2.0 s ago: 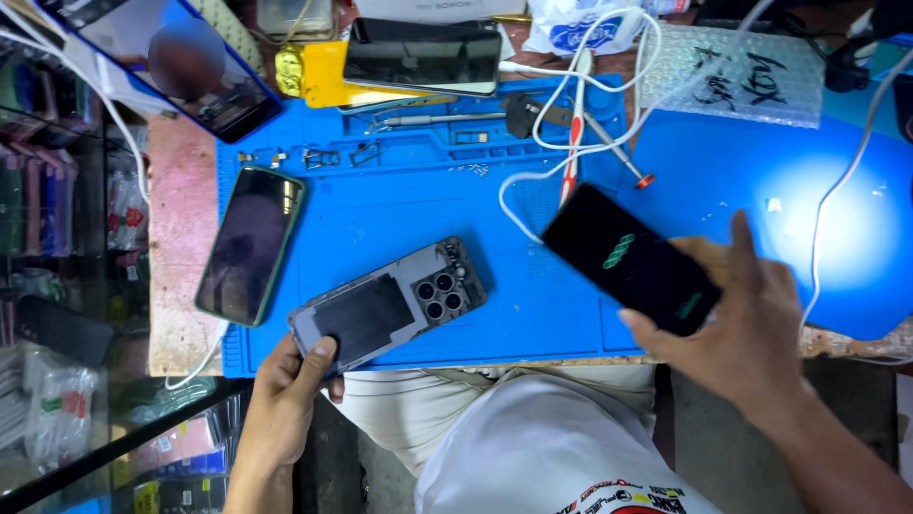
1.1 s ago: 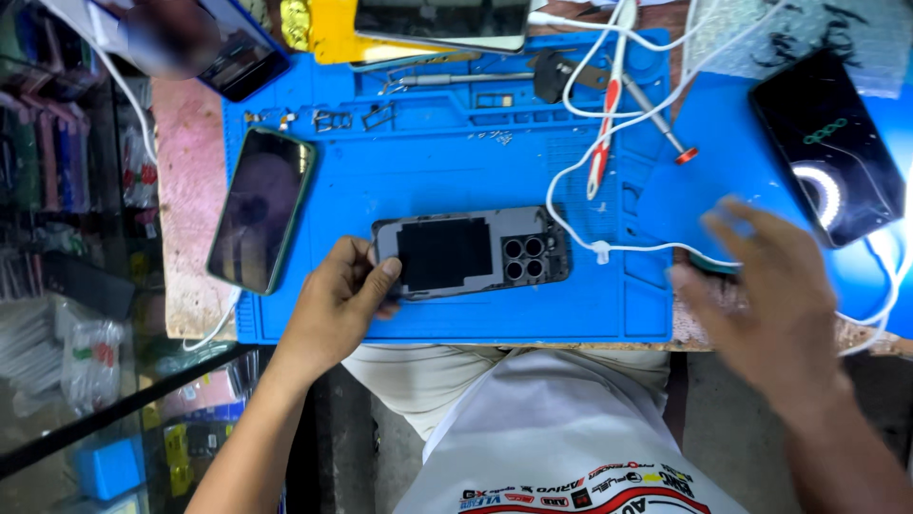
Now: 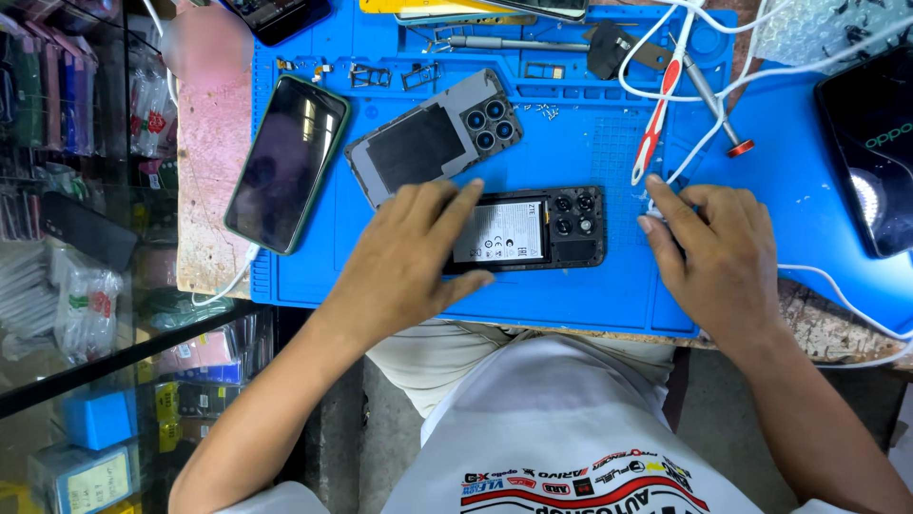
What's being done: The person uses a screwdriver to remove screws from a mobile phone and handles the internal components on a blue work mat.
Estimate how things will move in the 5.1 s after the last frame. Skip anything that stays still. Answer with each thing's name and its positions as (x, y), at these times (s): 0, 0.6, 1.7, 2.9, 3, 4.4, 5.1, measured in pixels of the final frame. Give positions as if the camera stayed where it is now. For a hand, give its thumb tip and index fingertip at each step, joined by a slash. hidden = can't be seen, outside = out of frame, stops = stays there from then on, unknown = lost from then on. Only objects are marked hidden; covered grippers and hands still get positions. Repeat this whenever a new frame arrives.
opened black phone with exposed battery: (514, 231) (531, 257) (586, 281) (529, 280) (527, 279) (603, 289) (603, 282)
left hand: (482, 275)/(469, 172) (495, 276)/(503, 226) (530, 279)/(543, 268) (491, 293)/(497, 261) (500, 297)/(504, 266) (551, 280)/(566, 257) (619, 298)/(596, 262)
right hand: (644, 228)/(647, 188) (586, 261)/(583, 206) (676, 242)/(672, 272) (545, 308)/(542, 261) (543, 306)/(541, 266) (669, 312)/(659, 278) (648, 307)/(635, 256)

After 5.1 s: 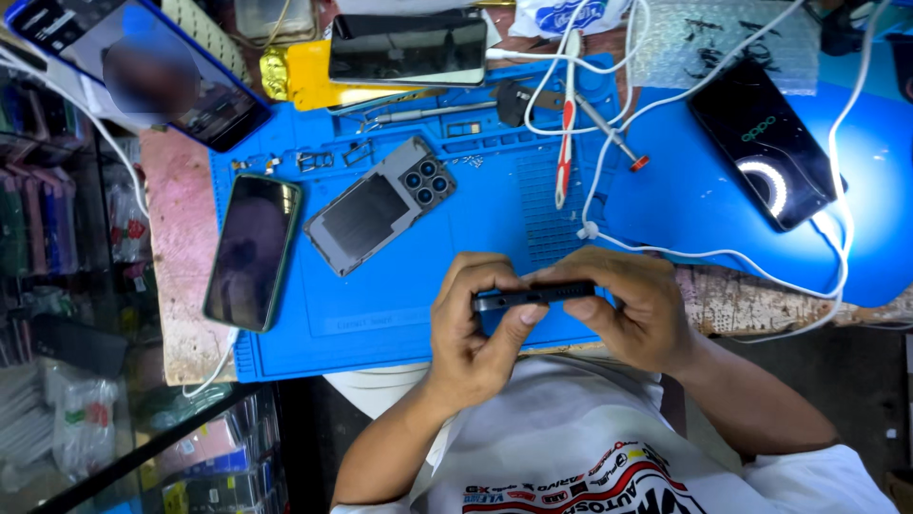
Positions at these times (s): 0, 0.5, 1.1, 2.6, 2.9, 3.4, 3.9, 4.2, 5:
opened black phone with exposed battery: (535, 296) (509, 278) (499, 280) (441, 267) (439, 269) (430, 266) (418, 256) (426, 264) (438, 276)
left hand: (541, 306)/(514, 281) (475, 238)/(471, 206) (468, 222)/(471, 208) (368, 316)/(383, 207) (367, 316)/(395, 214) (350, 286)/(389, 201) (333, 265)/(382, 203) (342, 282)/(387, 208) (454, 320)/(438, 227)
right hand: (563, 309)/(546, 268) (519, 217)/(506, 221) (506, 199)/(497, 223) (530, 228)/(508, 223) (526, 239)/(508, 238) (517, 249)/(510, 261) (514, 228)/(488, 235) (511, 237)/(493, 242) (556, 243)/(531, 237)

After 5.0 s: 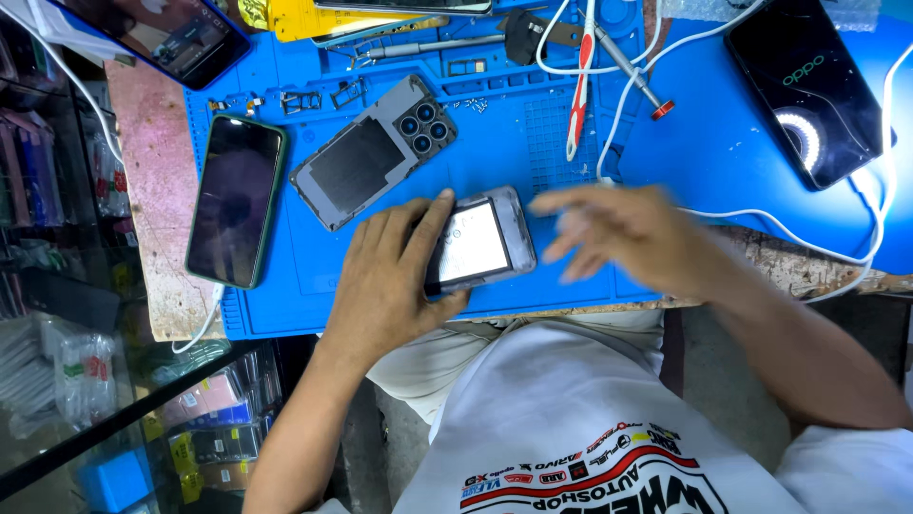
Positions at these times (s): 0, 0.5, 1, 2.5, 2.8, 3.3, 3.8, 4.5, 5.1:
silver screwdriver with red cap: (628, 69) (637, 69) (621, 186) (600, 152) (625, 150) (594, 163) (599, 163) (584, 163) (616, 134)
left hand: (461, 294)/(446, 191) (477, 411)/(494, 356) (438, 389)/(423, 287) (453, 158)/(443, 112) (446, 131)/(437, 119) (460, 132)/(466, 160) (482, 149)/(505, 154) (475, 147)/(494, 152) (489, 142)/(509, 141)
right hand: (578, 213)/(549, 205) (688, 108)/(693, 95) (652, 184)/(659, 151) (606, 150)/(620, 128) (604, 159)/(629, 124) (578, 157)/(634, 134) (587, 158)/(653, 137) (583, 167)/(627, 148) (627, 140)/(656, 131)

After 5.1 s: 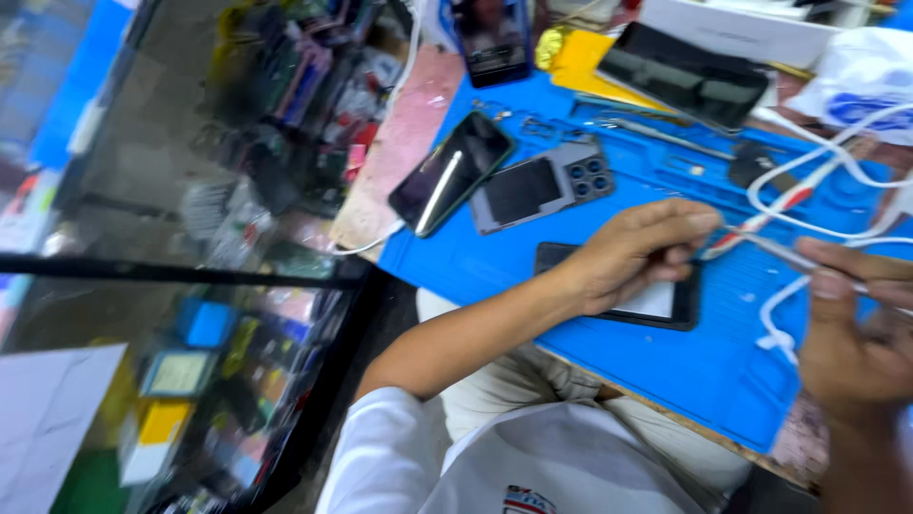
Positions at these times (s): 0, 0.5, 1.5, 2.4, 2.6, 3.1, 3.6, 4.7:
silver screwdriver with red cap: (813, 267) (821, 274) (757, 241) (786, 232) (784, 227) (773, 240) (820, 245) (756, 249)
left hand: (692, 219)/(706, 228) (689, 257)/(690, 253) (657, 324)/(701, 231) (659, 187)/(661, 176) (671, 179)/(672, 167) (668, 247)/(659, 230) (668, 203)/(676, 209) (651, 273)/(689, 254)
right hand: (816, 278)/(853, 282) (802, 274)/(876, 262) (744, 252)/(763, 219) (767, 245)/(802, 206) (758, 244)/(792, 199) (742, 246)/(785, 201) (790, 239)/(881, 236) (720, 251)/(767, 228)

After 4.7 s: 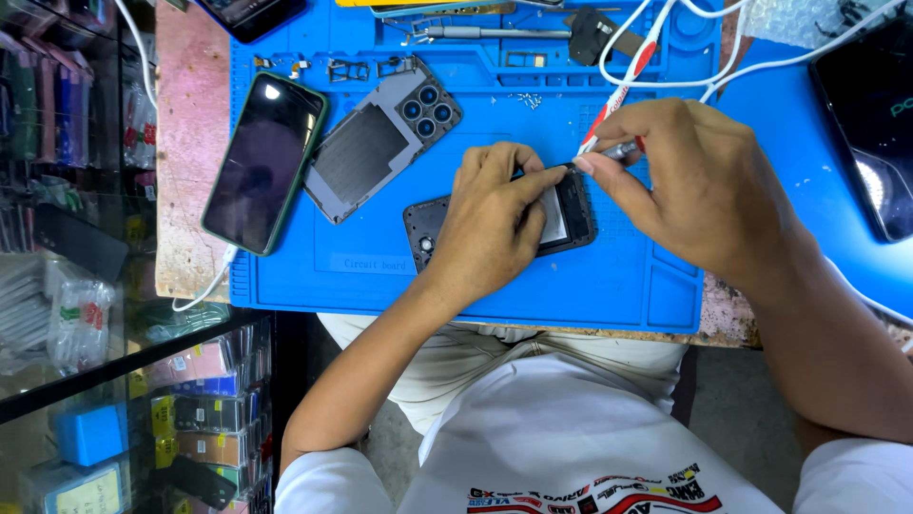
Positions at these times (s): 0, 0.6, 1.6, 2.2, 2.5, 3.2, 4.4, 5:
silver screwdriver with red cap: (613, 153) (579, 158) (607, 139) (601, 117) (605, 126) (641, 156) (600, 164) (602, 148)
left hand: (533, 208)/(562, 173) (472, 152)/(486, 124) (514, 103)/(509, 98) (529, 236)/(517, 218) (539, 249)/(523, 233) (494, 164)/(509, 155) (540, 218)/(562, 178) (493, 106)/(512, 84)
right hand: (581, 167)/(615, 126) (561, 154)/(577, 101) (587, 155)/(596, 98) (574, 144)/(597, 83) (580, 146)/(612, 87) (621, 163)/(721, 128) (580, 185)/(604, 148) (580, 174)/(594, 140)

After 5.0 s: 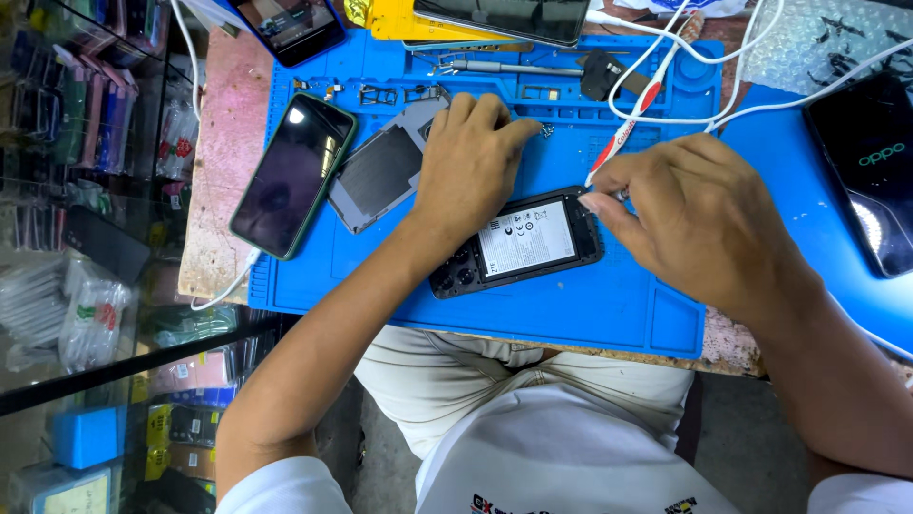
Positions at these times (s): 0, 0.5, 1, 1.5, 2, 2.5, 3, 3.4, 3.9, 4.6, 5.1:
silver screwdriver with red cap: (613, 191) (606, 189) (619, 195) (603, 213) (600, 215) (608, 206) (634, 216) (639, 213) (628, 228) (631, 225) (601, 233)
left hand: (513, 147)/(531, 129) (532, 137)/(528, 129) (517, 153)/(500, 156) (546, 313)/(542, 293) (557, 316)/(551, 305) (538, 300)/(531, 306) (501, 200)/(519, 218) (506, 205)/(521, 222) (508, 206)/(517, 226) (513, 211)/(520, 227) (554, 269)/(573, 235)
right hand: (593, 213)/(607, 184) (588, 213)/(617, 177) (588, 208)/(614, 162) (588, 227)/(609, 181) (577, 226)/(602, 184) (592, 215)/(621, 177) (610, 218)/(688, 197) (613, 215)/(690, 191) (609, 235)/(667, 218) (609, 238)/(663, 218) (591, 240)/(620, 222)

